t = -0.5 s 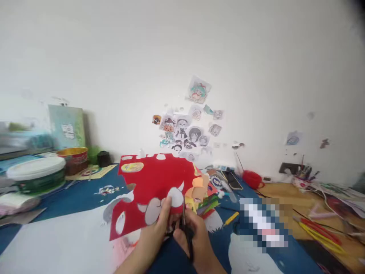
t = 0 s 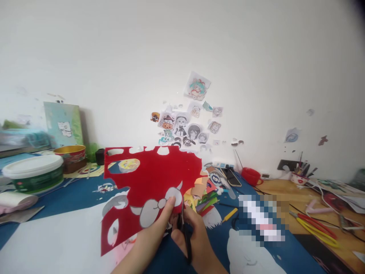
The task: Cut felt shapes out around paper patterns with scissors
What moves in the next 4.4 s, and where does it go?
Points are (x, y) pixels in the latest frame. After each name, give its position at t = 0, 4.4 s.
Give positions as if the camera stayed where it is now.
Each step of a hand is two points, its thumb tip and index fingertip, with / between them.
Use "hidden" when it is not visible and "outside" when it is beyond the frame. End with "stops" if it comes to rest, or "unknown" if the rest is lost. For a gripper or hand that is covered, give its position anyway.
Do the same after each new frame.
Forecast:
right hand: (170, 231)/(172, 224) (174, 246)/(174, 231)

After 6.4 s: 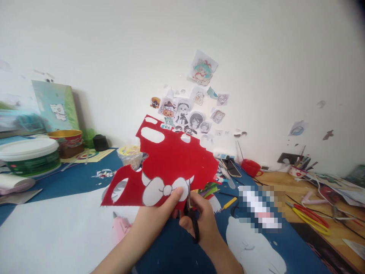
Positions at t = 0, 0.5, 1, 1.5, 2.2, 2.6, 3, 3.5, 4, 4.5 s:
red felt sheet with white paper bow pattern: (165, 165) (168, 169) (168, 170) (167, 169) (163, 165) (164, 173) (162, 174) stops
left hand: (181, 189)/(173, 203) (182, 185)/(175, 195) (183, 184)/(175, 195) (183, 186)/(173, 202) (179, 182)/(169, 204) (180, 186)/(171, 182) (180, 185)/(167, 180) (183, 190)/(168, 182) (182, 191)/(168, 185) (183, 194)/(173, 191)
right hand: (181, 224)/(178, 209) (179, 220)/(180, 209) (181, 222)/(180, 209) (182, 224)/(179, 206) (183, 222)/(174, 205) (183, 218)/(180, 207) (181, 216)/(180, 204) (184, 218)/(177, 197) (181, 220)/(178, 203) (181, 220)/(179, 204)

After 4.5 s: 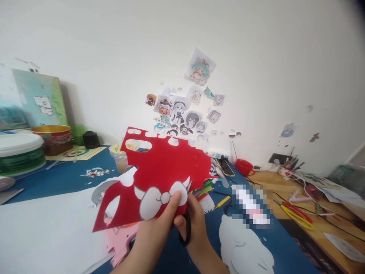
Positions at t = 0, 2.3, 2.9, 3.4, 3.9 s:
red felt sheet with white paper bow pattern: (156, 176) hidden (154, 186) hidden hidden
right hand: (175, 220)/(173, 203) (178, 216)/(171, 194) (178, 223)/(173, 203) (179, 222)/(172, 198) (180, 224)/(174, 203)

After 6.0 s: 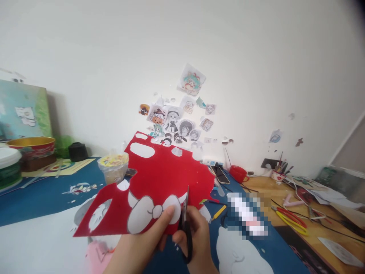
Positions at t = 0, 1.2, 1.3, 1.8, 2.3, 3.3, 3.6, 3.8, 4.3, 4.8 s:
red felt sheet with white paper bow pattern: (154, 187) (167, 197) (167, 197) (166, 200) (165, 209) (160, 214) (161, 213) (161, 213) (161, 218) (160, 218)
black-handled scissors: (185, 225) (196, 253) (194, 251) (189, 251) (187, 259) (187, 265) stops
left hand: (174, 206)/(159, 227) (164, 222)/(146, 242) (166, 224)/(146, 248) (168, 230)/(146, 250) (163, 239)/(141, 257) (157, 249)/(142, 255) (158, 247)/(139, 252) (158, 246)/(140, 251) (155, 252)/(139, 255) (155, 251)/(135, 256)
right hand: (176, 241)/(172, 216) outside outside/(184, 273) outside/(178, 268) outside outside outside outside outside outside

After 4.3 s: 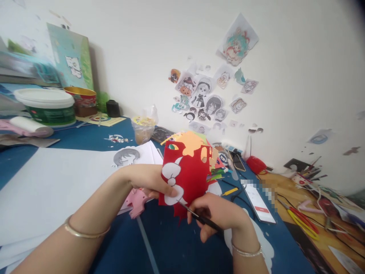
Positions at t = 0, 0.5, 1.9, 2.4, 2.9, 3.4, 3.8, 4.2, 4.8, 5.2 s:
red felt sheet with white paper bow pattern: (184, 175) (183, 175) (181, 172) (181, 172) (182, 173) (181, 173) (181, 174) (178, 161) (182, 138) (186, 144)
black-handled scissors: (200, 217) (199, 217) (197, 216) (197, 215) (197, 217) (196, 216) (196, 216) (196, 206) (215, 177) (213, 174)
left hand: (179, 198)/(164, 196) (178, 198)/(161, 196) (178, 195)/(161, 193) (179, 190)/(157, 191) (178, 193)/(161, 194) (177, 193)/(159, 192) (176, 196)/(160, 195) (180, 181)/(158, 186) (192, 158)/(173, 176) (197, 162)/(180, 181)
right hand: (199, 252)/(191, 226) (198, 254)/(190, 226) (196, 254)/(186, 223) (198, 255)/(187, 221) (192, 250)/(187, 222) (192, 249)/(187, 221) (191, 250)/(187, 223) (193, 238)/(190, 214) (200, 172)/(204, 165) (204, 168)/(208, 162)

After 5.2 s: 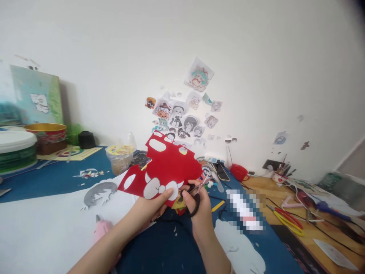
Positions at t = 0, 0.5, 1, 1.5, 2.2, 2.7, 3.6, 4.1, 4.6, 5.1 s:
red felt sheet with white paper bow pattern: (163, 170) (166, 172) (165, 171) (156, 165) (161, 168) (162, 169) (159, 167) (158, 167) (161, 169) (166, 173)
black-handled scissors: (193, 195) (194, 195) (195, 195) (179, 205) (181, 206) (181, 205) (180, 206) (182, 202) (197, 194) (193, 194)
left hand: (175, 186)/(159, 211) (177, 191)/(164, 211) (178, 190)/(165, 210) (169, 180)/(156, 201) (173, 184)/(160, 208) (173, 185)/(161, 207) (172, 182)/(159, 208) (171, 181)/(158, 204) (173, 185)/(162, 209) (179, 192)/(166, 212)
right hand: (183, 191)/(188, 183) (182, 193)/(187, 186) (184, 192)/(188, 186) (168, 205)/(169, 203) (169, 208)/(167, 200) (168, 206)/(168, 201) (164, 212)/(168, 199) (167, 205)/(172, 198) (187, 190)/(192, 184) (183, 192)/(188, 183)

